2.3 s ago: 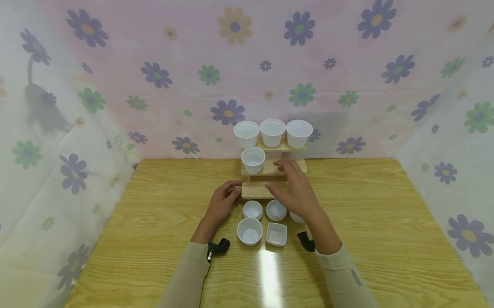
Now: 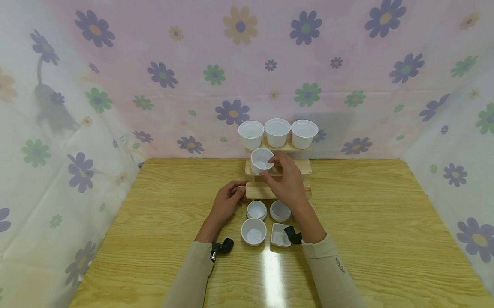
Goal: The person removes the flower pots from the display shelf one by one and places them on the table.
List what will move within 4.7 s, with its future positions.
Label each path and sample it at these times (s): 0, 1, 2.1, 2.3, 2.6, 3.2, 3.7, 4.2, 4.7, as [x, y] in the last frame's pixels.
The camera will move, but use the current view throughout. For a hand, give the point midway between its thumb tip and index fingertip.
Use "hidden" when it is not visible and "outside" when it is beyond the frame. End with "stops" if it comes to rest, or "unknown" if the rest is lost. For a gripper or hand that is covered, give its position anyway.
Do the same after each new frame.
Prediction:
white round plastic flower pot: [262, 161] [267, 161] [274, 171] [272, 173] [272, 176] [281, 188] [280, 204] [286, 214] [288, 218]
right hand: [259, 168] [265, 167] [273, 179] [271, 182] [272, 185] [281, 198] [282, 214] [286, 224] [289, 230]

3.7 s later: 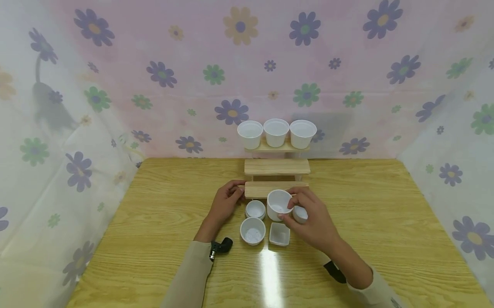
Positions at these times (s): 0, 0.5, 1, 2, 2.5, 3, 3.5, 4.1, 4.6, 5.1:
white round plastic flower pot: [279, 204] [285, 213] [287, 218] [304, 235] [305, 241] stops
right hand: [281, 213] [285, 223] [288, 229] [305, 247] [306, 254] [307, 254] [305, 240] [303, 227] [302, 220] [303, 213]

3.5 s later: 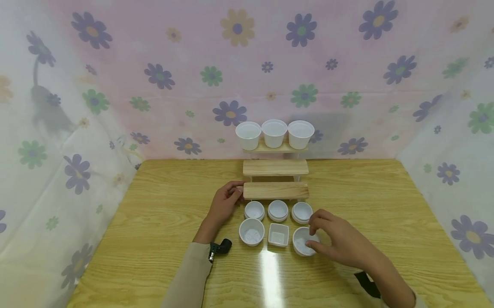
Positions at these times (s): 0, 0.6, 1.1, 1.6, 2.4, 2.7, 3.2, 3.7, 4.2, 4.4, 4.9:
right hand: [303, 241] [301, 227] [300, 220] [302, 214] [303, 205] [303, 203] [307, 198] [307, 189] [309, 184] [309, 179] [309, 168]

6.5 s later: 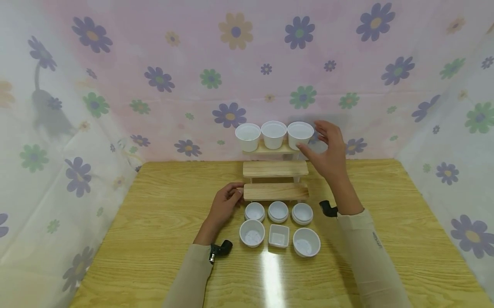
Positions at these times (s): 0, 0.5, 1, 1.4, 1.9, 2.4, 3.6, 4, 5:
white round plastic flower pot: [300, 135] [299, 135] [300, 135] [304, 136] [311, 146] [315, 163] [333, 189] [332, 198] [330, 206]
right hand: [302, 134] [299, 134] [298, 139] [302, 142] [310, 154] [314, 174] [331, 204] [331, 212] [328, 218]

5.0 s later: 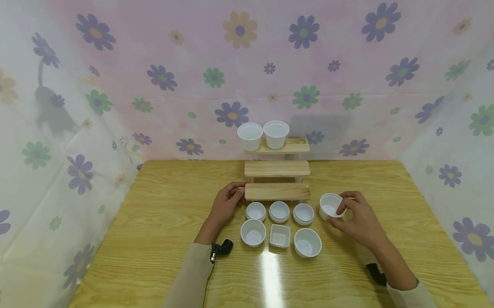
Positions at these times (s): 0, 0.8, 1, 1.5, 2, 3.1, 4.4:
right hand: [330, 219] [326, 197] [322, 191] [315, 173] [306, 160] [281, 138] [270, 138]

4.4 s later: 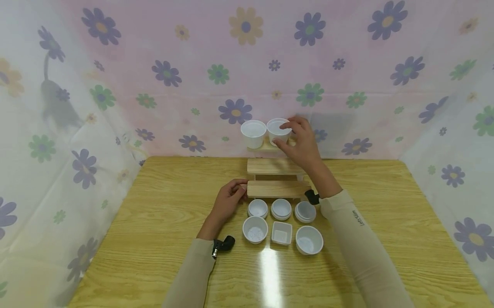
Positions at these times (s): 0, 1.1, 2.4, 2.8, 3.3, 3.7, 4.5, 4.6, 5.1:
white round plastic flower pot: [279, 132] [292, 139] [317, 165] [323, 171] [335, 180] [339, 183] [349, 181] stops
right hand: [273, 136] [288, 146] [315, 178] [321, 183] [331, 193] [335, 195] [344, 193] [345, 192] [348, 191]

